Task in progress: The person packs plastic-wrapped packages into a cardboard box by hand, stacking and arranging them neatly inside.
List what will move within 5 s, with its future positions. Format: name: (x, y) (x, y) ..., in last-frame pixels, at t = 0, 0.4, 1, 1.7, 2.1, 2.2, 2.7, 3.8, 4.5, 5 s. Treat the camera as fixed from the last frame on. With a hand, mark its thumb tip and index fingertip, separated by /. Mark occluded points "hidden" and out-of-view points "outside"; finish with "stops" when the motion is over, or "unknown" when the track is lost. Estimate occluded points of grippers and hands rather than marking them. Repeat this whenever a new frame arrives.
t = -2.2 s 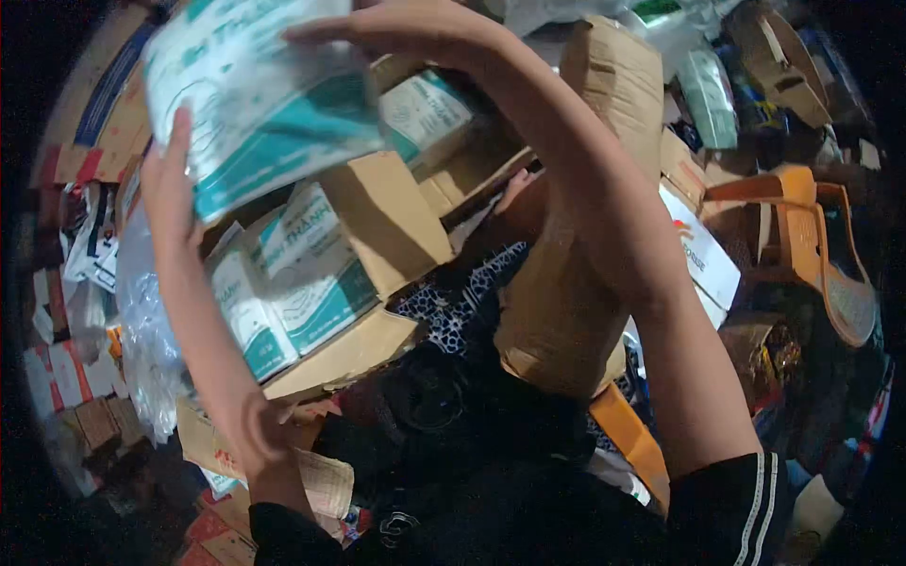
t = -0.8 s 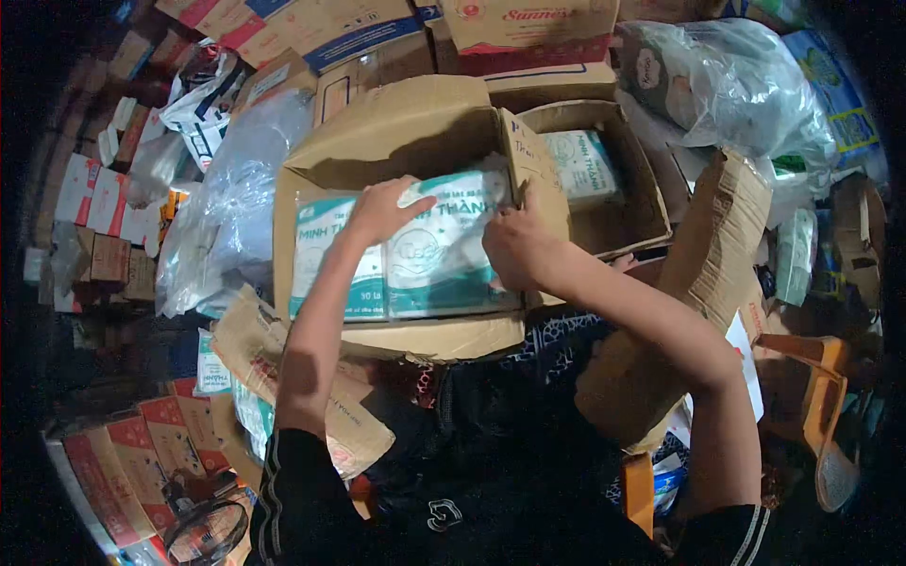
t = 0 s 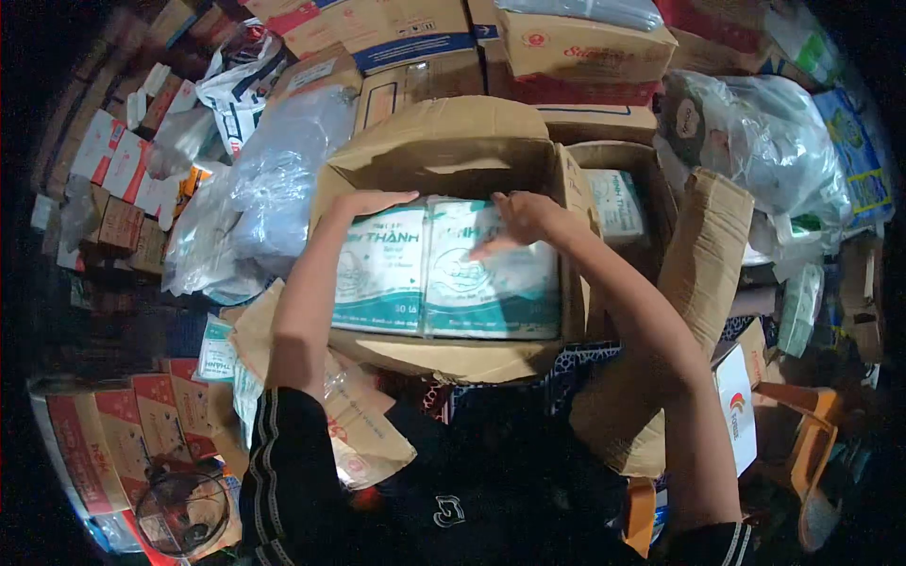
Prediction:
white and teal plastic-wrapped package: (612, 205) (612, 205) (612, 205) (612, 205) (612, 205) (606, 198) (612, 207) (630, 85) (403, 173) (405, 179)
left hand: (415, 198)/(402, 210) (423, 209)/(410, 213) (425, 217)/(415, 215) (437, 174)/(445, 178) (654, 188)/(646, 191) (636, 196)/(624, 198) (593, 228)/(579, 237) (578, 190)/(534, 127) (358, 201)/(339, 178) (392, 223)/(390, 207)
right hand: (474, 259)/(502, 204) (447, 197)/(460, 188) (464, 199)/(479, 198) (468, 145)/(475, 149) (648, 202)/(645, 209) (639, 216)/(642, 229) (629, 214)/(644, 235) (672, 107)/(654, 100) (425, 196)/(433, 175) (433, 191)/(459, 185)

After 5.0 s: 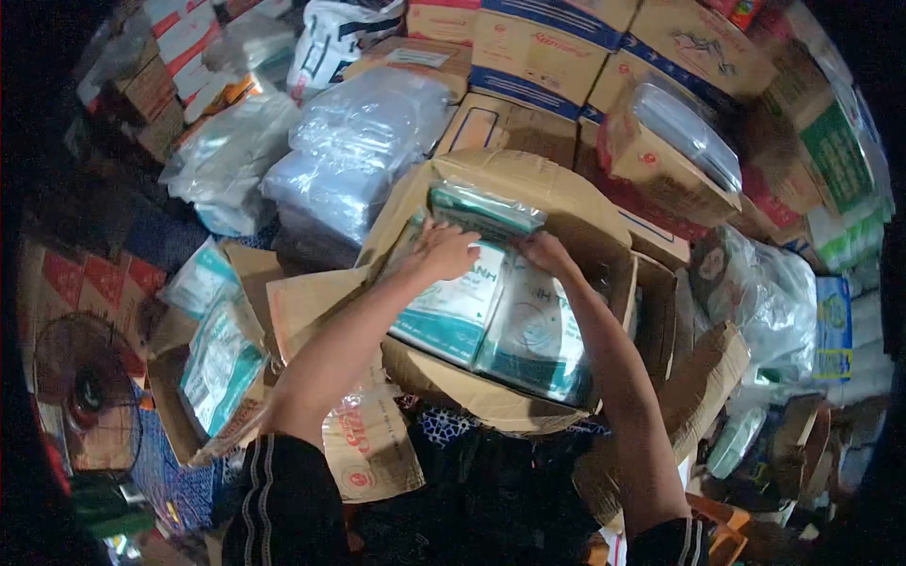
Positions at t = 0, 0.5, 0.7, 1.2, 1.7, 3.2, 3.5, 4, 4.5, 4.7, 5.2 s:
white and teal plastic-wrapped package: (637, 314) (637, 314) (637, 314) (637, 314) (640, 311) (649, 191) (514, 218) (491, 209) (488, 214) (489, 218) (481, 223)
left hand: (476, 252)/(474, 235) (487, 251)/(502, 222) (538, 263)/(555, 236) (662, 307)/(665, 308) (605, 342)/(607, 345) (603, 206)/(589, 178) (464, 219)/(468, 194) (446, 203)/(442, 176) (435, 209)/(443, 196) (446, 200)/(457, 190) (449, 198)/(455, 191)
right hand: (513, 239)/(531, 243) (663, 269)/(663, 262) (700, 276)/(703, 268) (673, 288)/(675, 290) (648, 329)/(643, 329) (695, 269)/(688, 238) (587, 265)/(590, 243) (508, 238)/(518, 219) (514, 252)/(535, 252) (509, 251)/(519, 255) (509, 255)/(511, 260)

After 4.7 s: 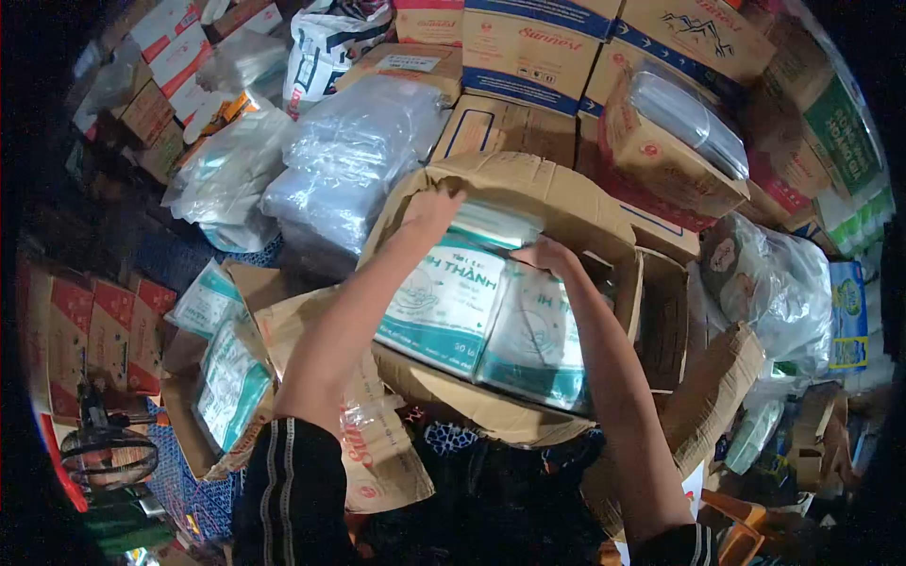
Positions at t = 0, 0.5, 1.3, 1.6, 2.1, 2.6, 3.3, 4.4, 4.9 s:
white and teal plastic-wrapped package: (488, 224) (482, 228) (462, 216) (475, 218) (467, 220) stops
white and teal plastic-wrapped package: (663, 317) (663, 317) (663, 317) (663, 317) (663, 317) (664, 309) (674, 314) (718, 206) (585, 207)
left hand: (441, 209)/(451, 197) (444, 207)/(450, 199) (455, 217)/(463, 198) (567, 251)/(572, 229) (676, 314)/(678, 318) (633, 336)/(633, 337) (659, 323)/(655, 321) (634, 219)/(616, 185) (546, 223)/(528, 193)
right hand: (509, 257)/(520, 260) (511, 261)/(513, 265) (502, 228)/(509, 228) (590, 278)/(587, 260) (687, 309)/(691, 310) (618, 319)/(618, 330) (645, 332)/(646, 328) (726, 251)/(721, 232) (627, 246)/(642, 228)

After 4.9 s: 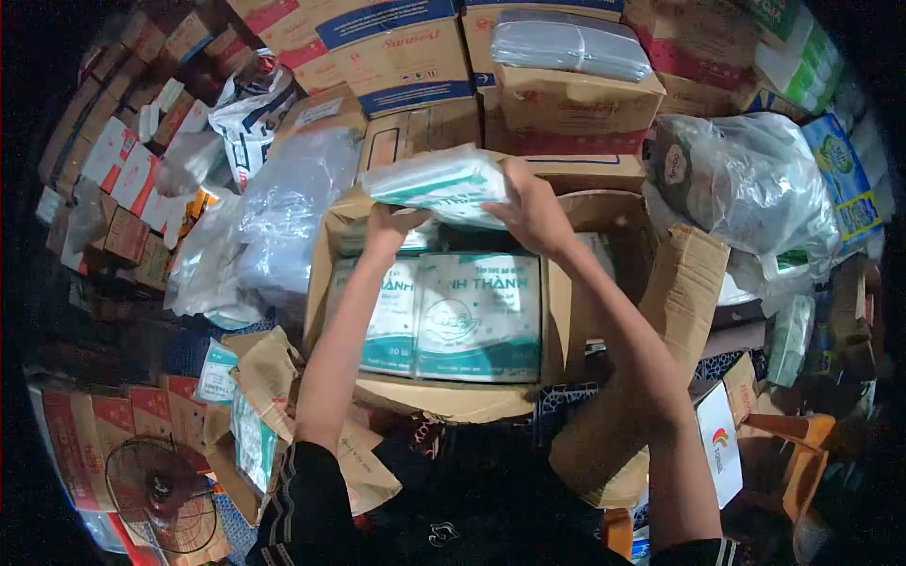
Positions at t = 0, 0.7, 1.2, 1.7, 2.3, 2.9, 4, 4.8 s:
white and teal plastic-wrapped package: (439, 187) (445, 210) (466, 220) (475, 233) (496, 229) hidden (480, 228) (480, 228)
white and teal plastic-wrapped package: (597, 255) (597, 255) (597, 255) (597, 255) (597, 255) (597, 255) (607, 254) (626, 209)
left hand: (428, 214)/(408, 194) (424, 224)/(410, 204) (426, 237)/(418, 215) (436, 237)/(431, 222) (479, 234)/(487, 218) (546, 210)/(549, 200) (619, 262)/(613, 259) (648, 257)/(624, 240)
right hand: (487, 205)/(498, 180) (504, 230)/(509, 202) (519, 228)/(520, 198) (512, 216)/(511, 200) (505, 258)/(508, 261) (547, 219)/(551, 214) (551, 259)/(551, 263) (681, 192)/(716, 183)

